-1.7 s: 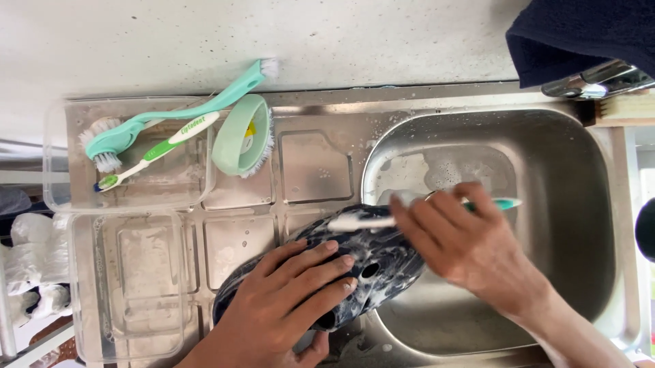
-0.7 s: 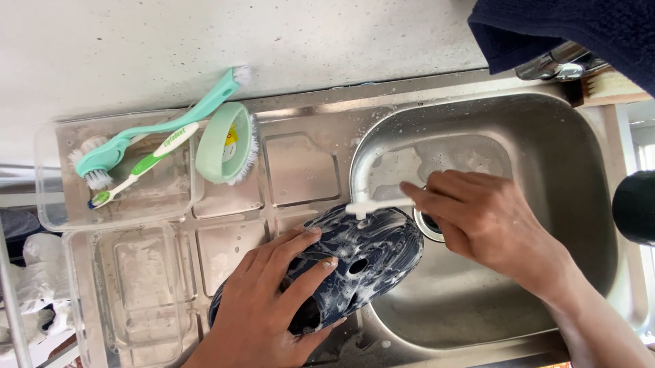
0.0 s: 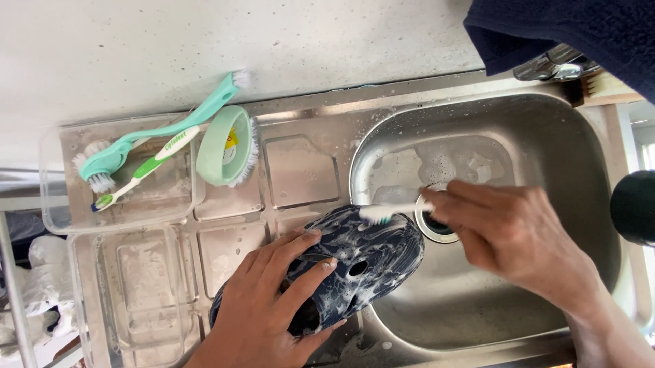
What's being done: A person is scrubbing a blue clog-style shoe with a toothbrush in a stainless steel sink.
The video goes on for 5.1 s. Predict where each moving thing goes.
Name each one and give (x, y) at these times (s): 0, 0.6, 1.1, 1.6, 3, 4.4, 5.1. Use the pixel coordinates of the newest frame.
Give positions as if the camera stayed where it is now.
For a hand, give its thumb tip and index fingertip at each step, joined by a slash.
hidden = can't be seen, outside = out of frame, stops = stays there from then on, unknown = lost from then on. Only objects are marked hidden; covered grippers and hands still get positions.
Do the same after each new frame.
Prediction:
dark blue clog shoe: (322, 272) (326, 271) (332, 258) (324, 261) (330, 256) stops
white and teal toothbrush: (440, 205) (462, 204) (454, 207) (438, 216) (436, 191) (420, 202) (407, 228)
left hand: (348, 322)/(334, 263) (350, 317)/(335, 257) (345, 292)/(317, 241) (345, 289)/(306, 240) (348, 310)/(329, 237) (296, 292)/(279, 216) (314, 296)/(297, 234)
right hand: (454, 205)/(425, 194) (465, 210)/(449, 201) (451, 208)/(435, 203) (455, 219)/(434, 216) (436, 202)/(445, 229) (413, 214)/(419, 239) (406, 229)/(389, 222)

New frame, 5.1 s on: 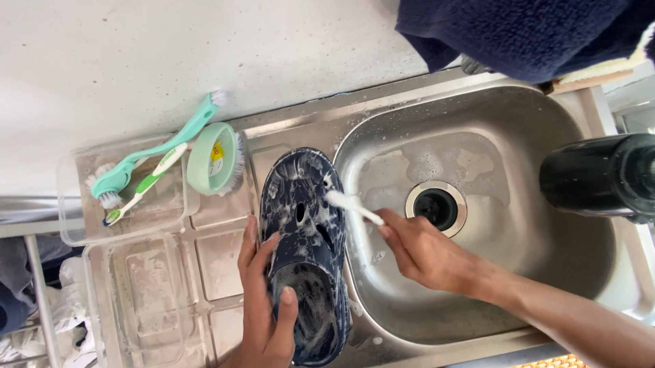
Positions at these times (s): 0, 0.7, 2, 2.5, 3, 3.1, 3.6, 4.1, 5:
dark blue clog shoe: (306, 254) (318, 269) (320, 276) (317, 278) (319, 279) (313, 285) (312, 279) stops
white and teal toothbrush: (387, 225) (391, 209) (374, 252) (371, 259) (367, 235) (374, 210) (368, 228) (382, 197) (385, 186)
left hand: (288, 288)/(275, 234) (303, 297)/(297, 284) (326, 324)/(313, 257) (318, 315)/(306, 261) (301, 308)/(308, 272) (298, 311)/(313, 279) (297, 295)/(311, 273) (297, 293)/(307, 269) (282, 297)/(309, 261)
right hand: (384, 225)/(370, 220) (396, 225)/(377, 216) (389, 259)/(360, 233) (392, 263)/(360, 246) (380, 246)/(360, 222) (387, 230)/(366, 204) (373, 239)/(354, 215) (391, 207)/(374, 193) (390, 181)/(399, 175)

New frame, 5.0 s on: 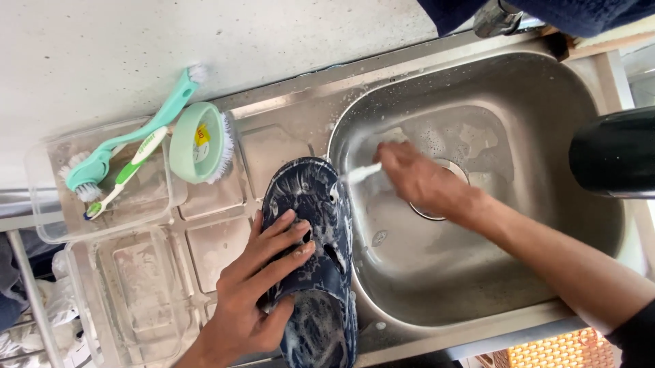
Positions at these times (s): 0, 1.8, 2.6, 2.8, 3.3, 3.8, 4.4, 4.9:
white and teal toothbrush: (387, 164) (377, 170) (384, 205) (387, 165) (378, 199) (394, 172) (390, 160) (380, 176)
left hand: (282, 286)/(309, 248) (280, 288)/(318, 256) (280, 275)/(313, 244) stops
right hand: (392, 158)/(402, 151) (379, 156)/(399, 161) (375, 183)/(382, 192) (381, 166)/(383, 175) (370, 181)/(385, 192) (386, 150)/(391, 168) (385, 153)/(388, 165) (370, 183)/(375, 188)

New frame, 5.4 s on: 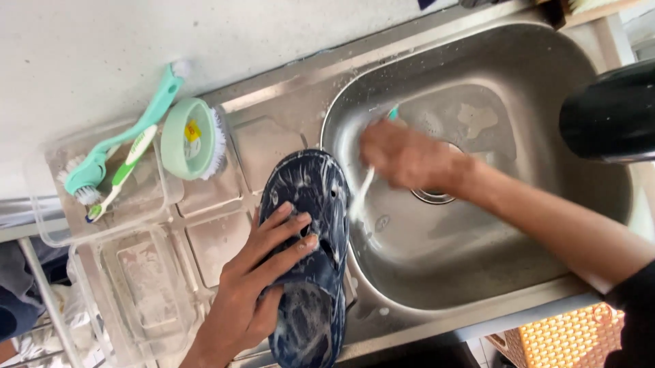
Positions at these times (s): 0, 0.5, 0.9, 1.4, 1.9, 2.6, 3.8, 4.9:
dark blue clog shoe: (305, 260) (304, 262) (308, 261) (310, 263) (314, 267) (307, 259) (307, 246) (306, 241)
white and teal toothbrush: (372, 167) (375, 147) (364, 195) (363, 194) (367, 202) (383, 190) (364, 227) (376, 182)
left hand: (279, 266)/(314, 240) (277, 270)/(311, 241) (276, 274)/(313, 242) (273, 274)/(315, 246) (280, 272)/(317, 245) (274, 264)/(302, 231) (289, 262)/(310, 229) (291, 268)/(308, 229)
right hand: (370, 171)/(368, 181) (382, 155)/(370, 161) (372, 169)/(369, 174) (374, 170)/(369, 177) (378, 175)/(374, 189) (377, 190)/(380, 203) (364, 202)/(372, 221) (359, 170)/(371, 189)

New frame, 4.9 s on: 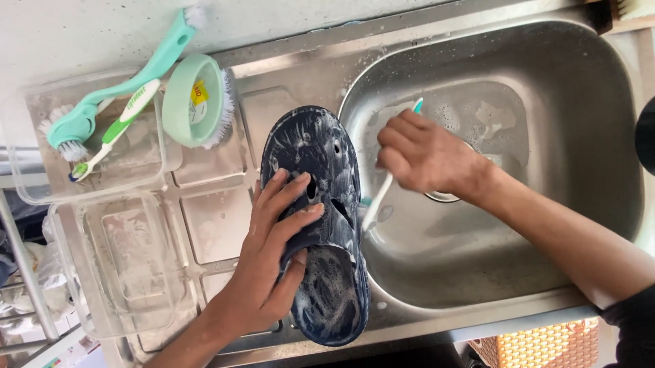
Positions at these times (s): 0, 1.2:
dark blue clog shoe: (316, 225) (323, 243)
white and teal toothbrush: (392, 170) (412, 194)
left hand: (296, 252)/(321, 213) (286, 258)/(328, 232)
right hand: (376, 156)/(386, 177) (403, 194)/(420, 194)

